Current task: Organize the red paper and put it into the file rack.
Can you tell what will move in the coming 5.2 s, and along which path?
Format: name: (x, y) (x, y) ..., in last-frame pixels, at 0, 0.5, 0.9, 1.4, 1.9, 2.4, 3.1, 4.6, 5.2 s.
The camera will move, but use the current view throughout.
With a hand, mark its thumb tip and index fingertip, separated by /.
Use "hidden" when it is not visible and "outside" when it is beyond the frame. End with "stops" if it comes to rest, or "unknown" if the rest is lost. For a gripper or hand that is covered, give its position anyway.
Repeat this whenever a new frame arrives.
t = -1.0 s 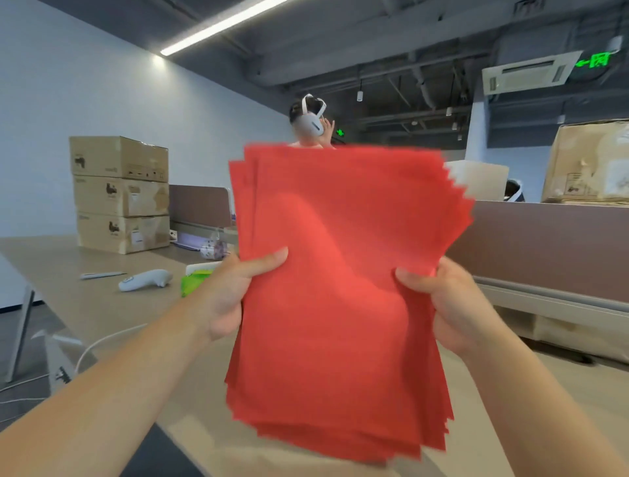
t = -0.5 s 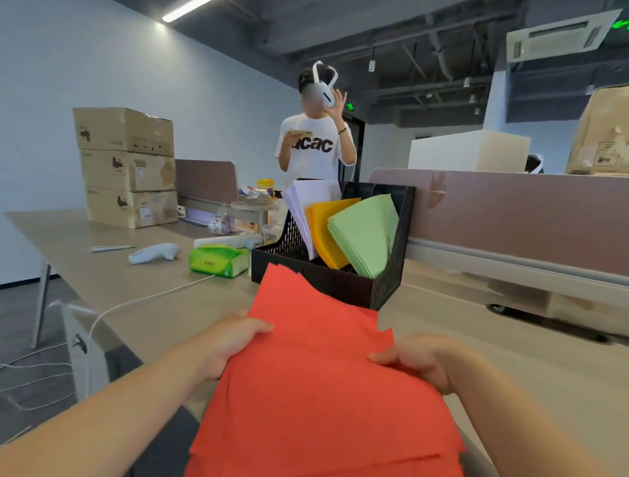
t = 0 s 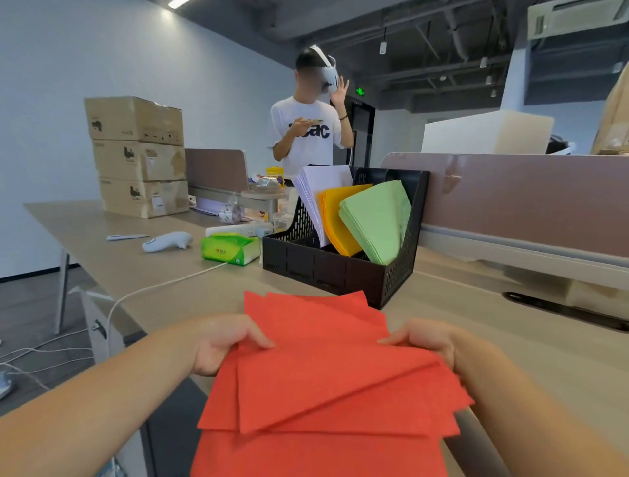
stack of red paper: (326, 388) (317, 287) (315, 284) (359, 215) (367, 251) (366, 256) (403, 238) (369, 283) (370, 291)
left hand: (270, 349)/(282, 355) (263, 274)/(270, 253) (271, 247)/(274, 233) (321, 213)/(310, 196) (320, 184)/(307, 172) (311, 189)/(305, 177) (327, 254)/(332, 255) (291, 260)/(287, 252) (306, 233)/(282, 181)
right hand: (380, 352)/(372, 362) (373, 269)/(363, 247) (387, 292)/(370, 283) (411, 225)/(410, 207) (422, 204)/(420, 180) (414, 215)/(406, 194) (459, 227)/(459, 216) (442, 272)/(434, 263) (458, 236)/(489, 187)

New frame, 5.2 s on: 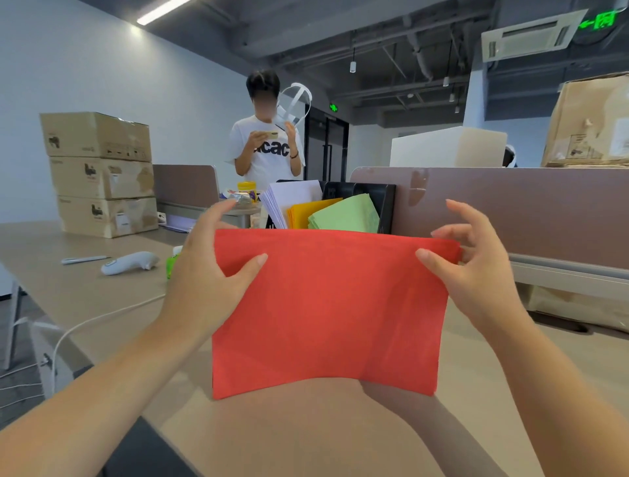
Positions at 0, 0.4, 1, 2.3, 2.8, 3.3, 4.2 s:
stack of red paper: (332, 310) (330, 310) (332, 310) (307, 265) (249, 174) (284, 196) (274, 213)
left hand: (265, 253)/(237, 200) (263, 256)/(258, 226) (257, 252)/(229, 212) (240, 269)/(243, 270) (218, 218)/(211, 217) (274, 233)/(277, 234) (262, 218)/(268, 238)
right hand: (418, 249)/(444, 201) (408, 262)/(402, 234) (420, 248)/(431, 212) (367, 265)/(366, 267) (277, 124)/(273, 120) (302, 140)/(291, 145) (278, 179)/(277, 185)

